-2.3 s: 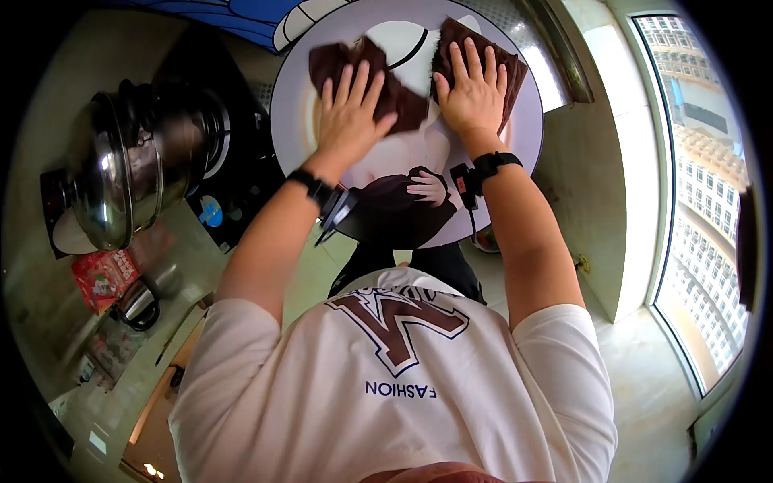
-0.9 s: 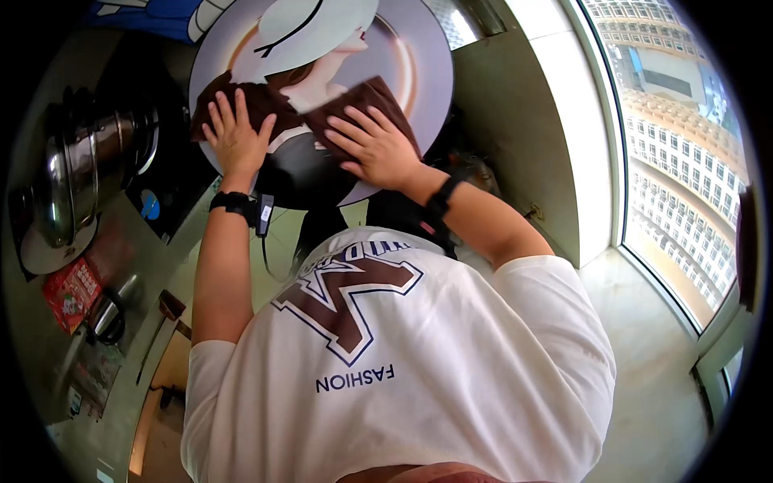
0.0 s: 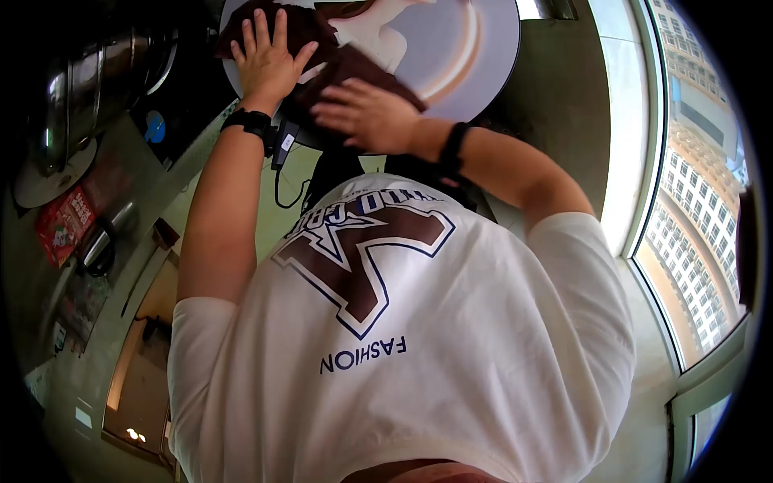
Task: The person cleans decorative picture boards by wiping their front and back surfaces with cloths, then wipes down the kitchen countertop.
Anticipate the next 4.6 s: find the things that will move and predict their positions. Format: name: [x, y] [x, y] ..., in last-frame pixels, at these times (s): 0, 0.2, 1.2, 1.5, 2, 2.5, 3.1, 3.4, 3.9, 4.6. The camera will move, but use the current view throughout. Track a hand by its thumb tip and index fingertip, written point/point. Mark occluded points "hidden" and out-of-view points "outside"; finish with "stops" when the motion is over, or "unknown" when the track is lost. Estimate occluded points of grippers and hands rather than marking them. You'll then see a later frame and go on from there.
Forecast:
round picture board of a woman in a white hat: [368, 34] [368, 34] [368, 34] [368, 34] [368, 34] [367, 16] outside outside [168, 167] [116, 270]
brown cloth with ragged edges: [275, 34] [277, 34] [407, 11] outside [269, 65] [264, 64] [211, 46] [162, 98] [121, 289] [94, 308]
folded brown cloth: [356, 87] [385, 106] [488, 1] [487, 0] [386, 24] [505, 35] [574, 79] [614, 117] [322, 121] [94, 196]
left hand: [314, 43]/[282, 9] [313, 41]/[279, 8] [424, 47]/[436, 13] outside [294, 85]/[262, 58] [293, 83]/[260, 58] [188, 58]/[200, 43] [125, 112]/[147, 82] [110, 308]/[108, 287] [104, 330]/[96, 325]
right hand: [352, 142]/[325, 117] [393, 154]/[361, 133] [451, 3]/outside [439, 3]/outside [360, 69]/[357, 29] [491, 40]/[512, 48] [570, 80]/[570, 73] [610, 114]/[616, 91] [293, 144]/[315, 112] [106, 199]/[88, 201]

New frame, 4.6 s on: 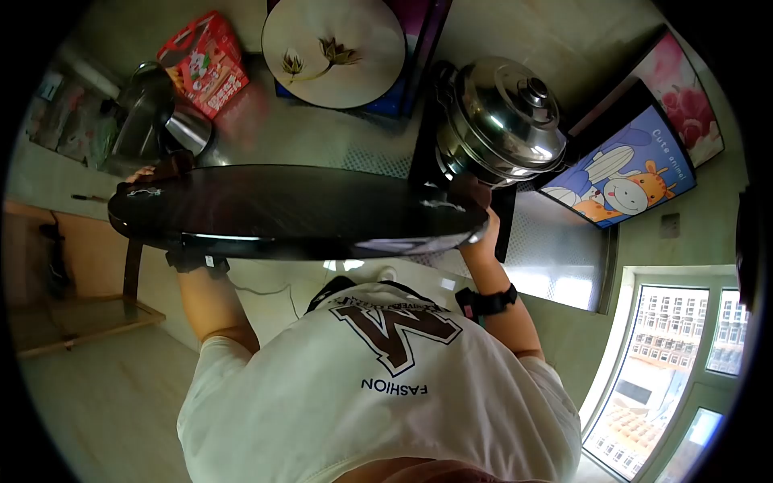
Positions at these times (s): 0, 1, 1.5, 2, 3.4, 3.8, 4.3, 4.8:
round picture board of a woman in a white hat: [300, 213] [306, 34] [313, 24] [319, 27] [345, 38] stops
blue 'Cute animal' giraffe picture board: [622, 169] [622, 169] [622, 169] [622, 169] [622, 169] [622, 169] [634, 179] [637, 184]
brown cloth with ragged edges: [173, 165] [205, 33] [228, 16] [244, 28] [438, 276] [588, 219] [673, 129] [679, 157]
folded brown cloth: [469, 193] [415, 82] [412, 187] [428, 272] [474, 416] [507, 413] [567, 390] [603, 330]
left hand: [138, 197]/[141, 174] [209, 25]/[212, 27] [237, 7]/[233, 9] [249, 31]/[245, 25] [439, 273]/[438, 265] [590, 210]/[581, 201] [676, 144]/[679, 130] [673, 168]/[685, 159]
right hand: [455, 204]/[463, 186] [404, 85]/[412, 90] [411, 179]/[419, 189] [437, 265]/[444, 265] [487, 415]/[488, 411] [518, 416]/[519, 413] [576, 391]/[575, 388] [611, 327]/[608, 323]

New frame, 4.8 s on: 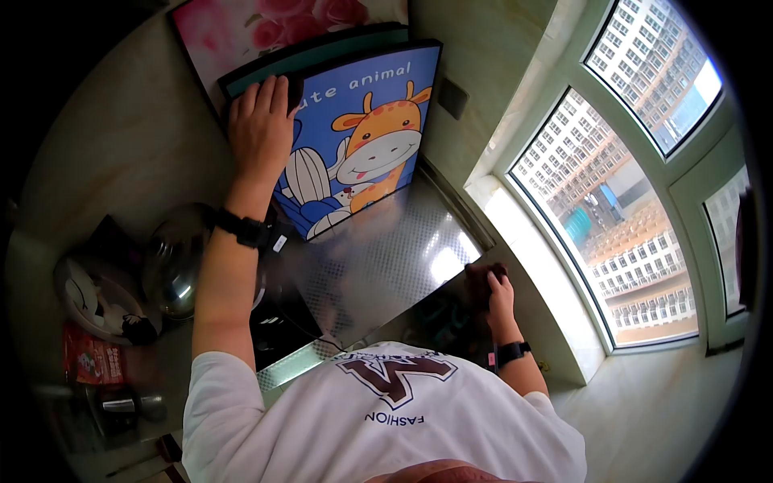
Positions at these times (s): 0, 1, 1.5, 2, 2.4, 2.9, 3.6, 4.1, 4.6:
blue 'Cute animal' giraffe picture board: [347, 139] [376, 169] [408, 206] [418, 194] [402, 191] [417, 182] [408, 184] [403, 197] [409, 192]
brown cloth with ragged edges: [275, 91] [314, 144] [344, 168] [361, 148] [318, 138] [330, 253] [318, 221] [299, 134] [339, 131]
folded brown cloth: [486, 283] [377, 122] [381, 152] [502, 131] [387, 124] [386, 109] [395, 126] [390, 128] [405, 167]
left hand: [292, 105]/[282, 78] [332, 170]/[300, 133] [348, 182]/[333, 138] [368, 172]/[345, 129] [323, 152]/[301, 119] [337, 251]/[324, 240] [337, 218]/[314, 203] [332, 138]/[303, 113] [370, 139]/[342, 124]
right hand: [490, 273]/[487, 269] [357, 161]/[345, 121] [391, 174]/[375, 132] [488, 145]/[494, 110] [388, 157]/[379, 106] [378, 135]/[375, 98] [382, 155]/[388, 111] [386, 157]/[384, 110] [379, 201]/[358, 183]

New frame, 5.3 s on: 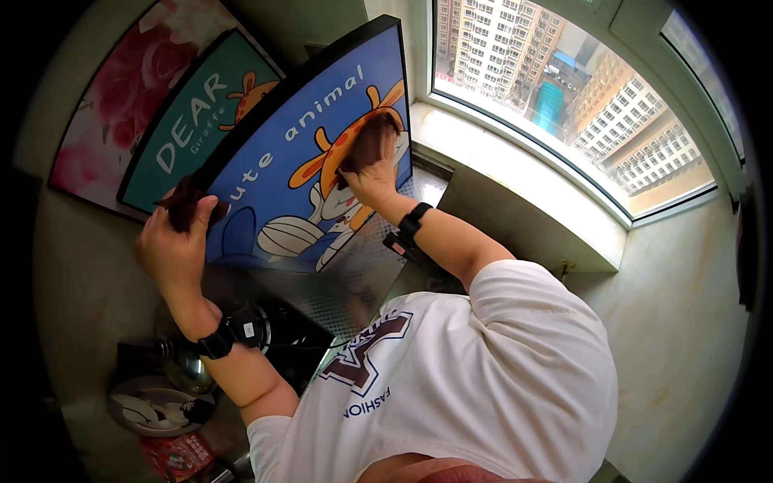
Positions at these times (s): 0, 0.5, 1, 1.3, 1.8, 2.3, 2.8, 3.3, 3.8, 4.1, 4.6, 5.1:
blue 'Cute animal' giraffe picture board: [312, 175] [314, 171] [330, 163] [319, 171] [324, 163] [307, 165] [278, 194] [274, 215] [288, 210] [294, 210] [308, 184] [324, 178]
brown cloth with ragged edges: [190, 203] [190, 207] [183, 209] [182, 210] [184, 210] [188, 205] [192, 201] [197, 194] [194, 195] [198, 201] [301, 166] [321, 215]
folded brown cloth: [368, 142] [386, 104] [396, 38] [409, 161] [412, 97] [362, 87] [322, 89] [303, 110] [388, 78] [435, 81] [452, 132] [460, 104]
left hand: [214, 195]/[185, 189] [214, 199]/[183, 187] [211, 199]/[181, 193] [209, 201]/[178, 197] [209, 199]/[177, 197] [211, 194]/[182, 189] [213, 194]/[184, 202] [214, 199]/[186, 201] [209, 188]/[181, 189] [210, 187]/[175, 189] [336, 171]/[302, 156] [327, 191]/[321, 185]
right hand: [336, 167]/[370, 116] [351, 134]/[377, 95] [381, 56]/[389, 40] [404, 155]/[405, 147] [399, 108]/[400, 92] [325, 138]/[326, 103] [296, 138]/[288, 111] [299, 142]/[279, 115] [388, 67]/[351, 47] [427, 67]/[406, 43] [434, 111]/[420, 67] [426, 84]/[428, 44]

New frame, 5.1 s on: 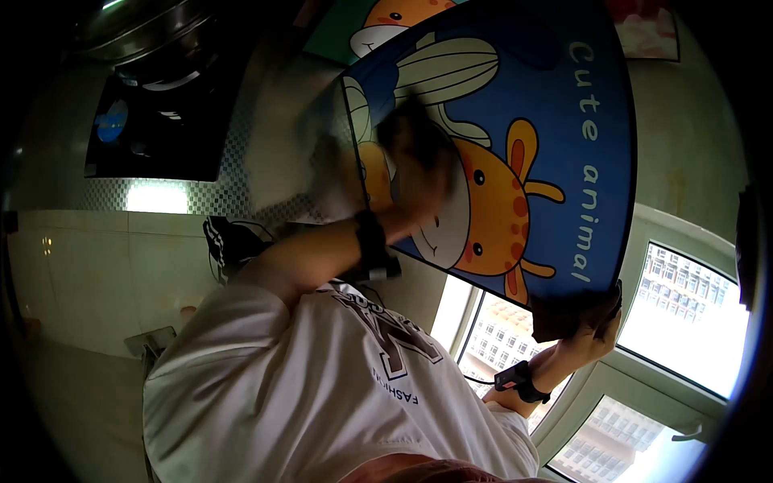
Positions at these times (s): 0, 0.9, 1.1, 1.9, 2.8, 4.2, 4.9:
blue 'Cute animal' giraffe picture board: [483, 157] [488, 152] [482, 159] [495, 164] [499, 159] [504, 201] [388, 324]
brown cloth with ragged edges: [414, 139] [540, 196] [476, 256] [418, 96] [361, 78] [425, 58] [44, 162]
folded brown cloth: [576, 314] [577, 307] [581, 301] [580, 307] [582, 303] [553, 322] [587, 397]
left hand: [465, 159]/[451, 136] [528, 256]/[545, 207] [470, 280]/[496, 263] [432, 116]/[412, 89] [381, 77]/[365, 74] [447, 60]/[422, 58] [152, 141]/[177, 119]
right hand: [598, 300]/[612, 288] [604, 305]/[616, 281] [605, 296]/[615, 274] [605, 306]/[616, 283] [610, 299]/[617, 277] [566, 327]/[579, 298] [589, 395]/[595, 375]

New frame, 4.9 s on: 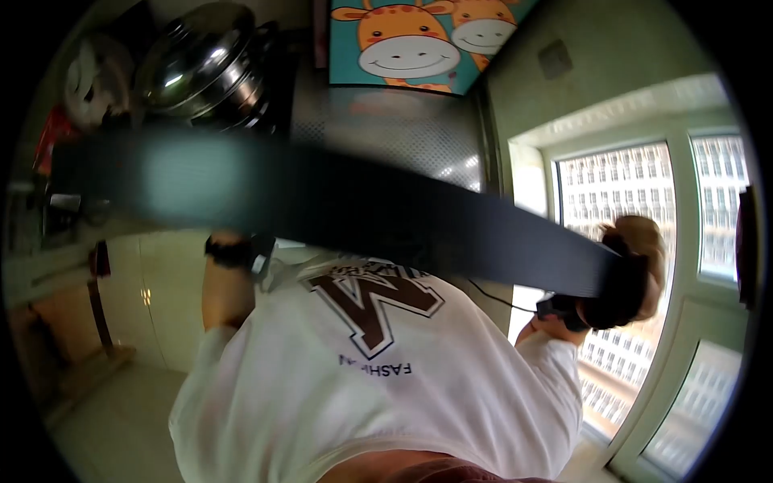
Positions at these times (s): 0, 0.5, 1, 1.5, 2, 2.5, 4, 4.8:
blue 'Cute animal' giraffe picture board: [350, 205] [151, 278] [114, 231] [60, 178] [75, 120] [105, 91] [108, 89] [112, 98]
brown cloth with ragged edges: [151, 170] [81, 255] [80, 219] [64, 183] [56, 159] [61, 137] [55, 138] hidden
folded brown cloth: [618, 284] [103, 327] [56, 219] [40, 168] [50, 111] [100, 92] [214, 267] [174, 237]
left hand: [223, 151]/[239, 141] [107, 231]/[118, 219] [82, 228]/[89, 216] [34, 215]/[39, 194] [40, 158]/[55, 147] [49, 131]/[64, 132] [54, 131]/[59, 140] [134, 155]/[132, 147]
right hand: [615, 276]/[621, 251] [110, 300]/[89, 302] [64, 224]/[47, 186] [45, 157]/[33, 148] unknown

